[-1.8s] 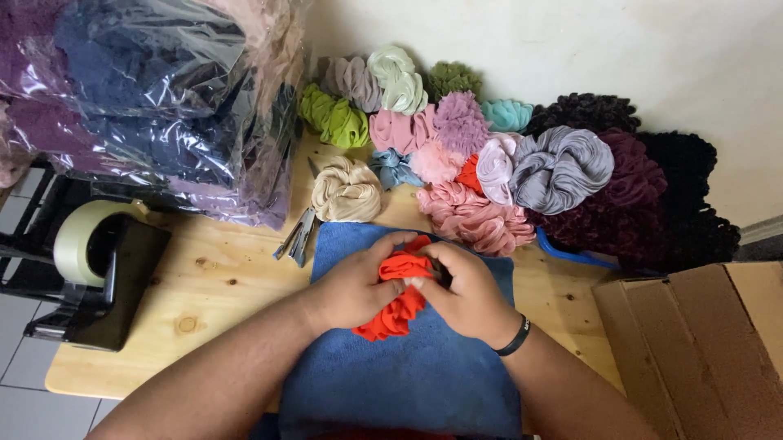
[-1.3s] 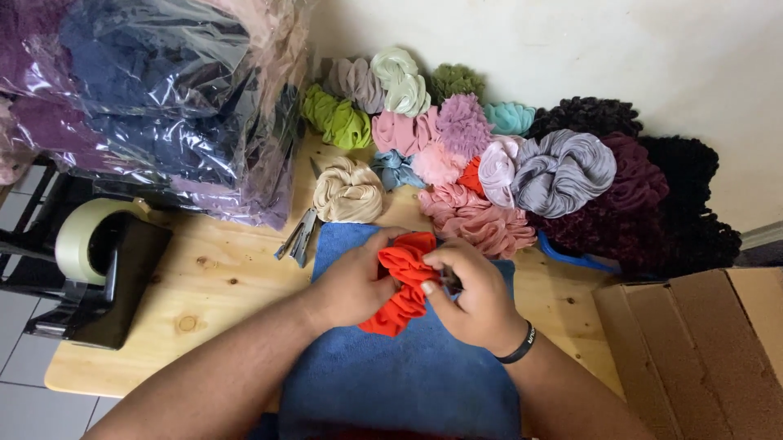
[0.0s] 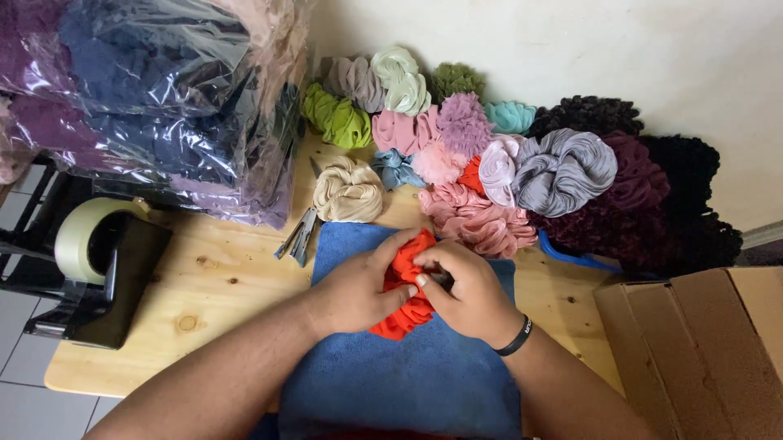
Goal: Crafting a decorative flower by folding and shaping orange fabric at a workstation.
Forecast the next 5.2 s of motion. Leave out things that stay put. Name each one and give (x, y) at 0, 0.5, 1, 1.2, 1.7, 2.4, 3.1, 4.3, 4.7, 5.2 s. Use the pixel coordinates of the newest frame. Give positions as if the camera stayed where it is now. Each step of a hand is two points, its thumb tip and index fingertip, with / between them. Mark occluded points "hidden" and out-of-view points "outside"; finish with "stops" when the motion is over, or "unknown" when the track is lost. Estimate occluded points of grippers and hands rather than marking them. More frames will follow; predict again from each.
left hand: (416, 291)/(418, 229) (419, 293)/(420, 239) (419, 296)/(422, 245) (418, 297)/(419, 247) (420, 298)/(420, 250) (415, 294)/(417, 252) (412, 295)/(417, 253) (414, 296)/(418, 256) (415, 295)/(418, 253) (418, 294)/(422, 248)
right hand: (420, 274)/(413, 258) (419, 279)/(413, 263) (420, 277)/(412, 260) (418, 281)/(411, 265) (416, 281)/(409, 263) (417, 279)/(409, 263) (417, 281)/(410, 264) (414, 281)/(407, 261) (418, 275)/(410, 262) (438, 272)/(416, 254)

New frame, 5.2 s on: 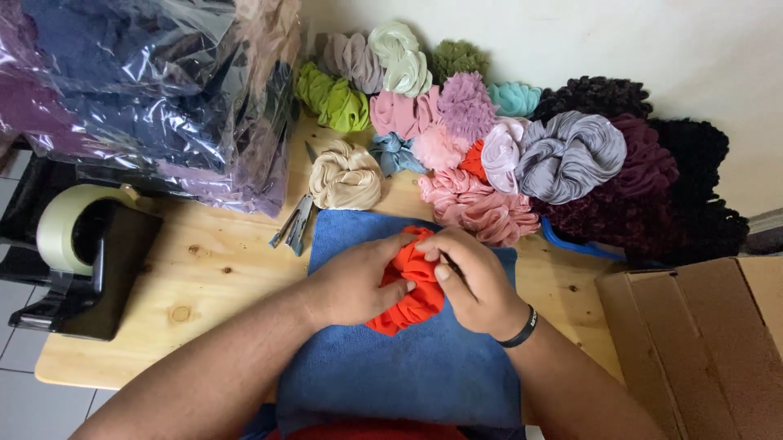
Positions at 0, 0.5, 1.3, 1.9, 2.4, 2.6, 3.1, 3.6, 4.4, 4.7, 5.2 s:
orange fabric scrunchie: (409, 282) (409, 285) (408, 289) (405, 306) (398, 274) (393, 273) (398, 265) (406, 268) (406, 274) (397, 269) (413, 285)
small dark thread snips: (449, 263) (440, 264) (440, 254) (443, 273) (446, 263) (449, 252) (453, 275) (456, 255) (449, 275) (437, 276) (458, 257)
left hand: (418, 284)/(422, 237) (415, 285)/(425, 241) (416, 274)/(422, 226) (412, 292)/(426, 229) (396, 261)/(408, 216) (389, 254)/(401, 212) (405, 262)/(401, 212) (406, 258)/(409, 214) (398, 286)/(423, 219) (384, 266)/(409, 214) (416, 299)/(425, 227)
right hand: (439, 262)/(416, 243) (430, 259)/(409, 249) (424, 254)/(419, 232) (434, 271)/(407, 253) (442, 265)/(420, 233) (446, 258)/(433, 218) (443, 282)/(424, 258) (448, 258)/(432, 239) (434, 263)/(418, 263) (412, 292)/(412, 256) (446, 255)/(437, 249)

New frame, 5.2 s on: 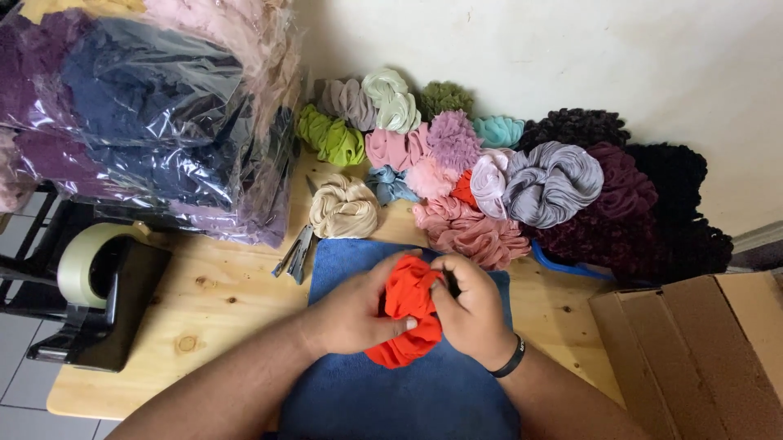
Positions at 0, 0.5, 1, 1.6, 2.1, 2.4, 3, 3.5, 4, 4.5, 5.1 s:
orange fabric scrunchie: (407, 310) (399, 294) (400, 304) (399, 304) (393, 302) (393, 304) (403, 313) (401, 318) stops
small dark thread snips: (450, 282) (456, 283) (445, 294) (448, 290) (428, 302) (425, 302) (443, 289) (435, 293) (432, 293) stops
left hand: (411, 323)/(418, 254) (401, 286)/(406, 261) (402, 289)/(413, 267) (403, 285)/(408, 267) (394, 283)/(406, 266) (397, 281)/(406, 268) (412, 298)/(417, 278) (414, 303)/(418, 285) (416, 306)/(415, 291) (417, 310)/(415, 294) (412, 311)/(412, 294)
right hand: (439, 280)/(430, 274) (436, 281)/(434, 272) (420, 322)/(419, 273) (428, 289)/(420, 277) (415, 305)/(399, 295) (409, 301)/(400, 299) (424, 289)/(419, 267) (414, 292)/(405, 272) stops

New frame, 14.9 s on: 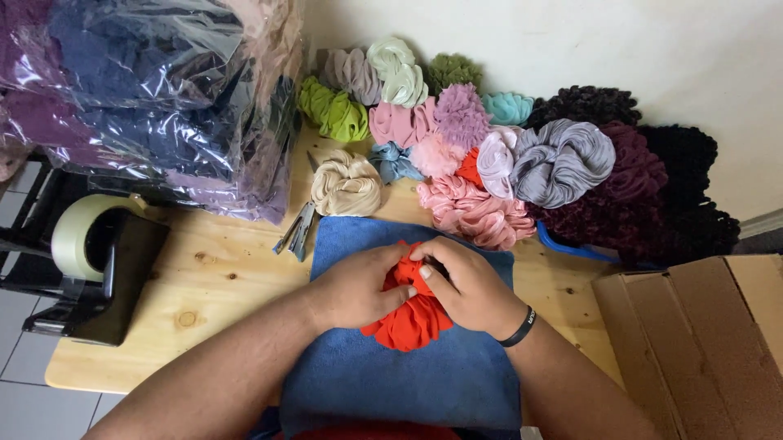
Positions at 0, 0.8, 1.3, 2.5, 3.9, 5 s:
right hand: (424, 263)/(410, 250) (414, 271)/(406, 255) stops

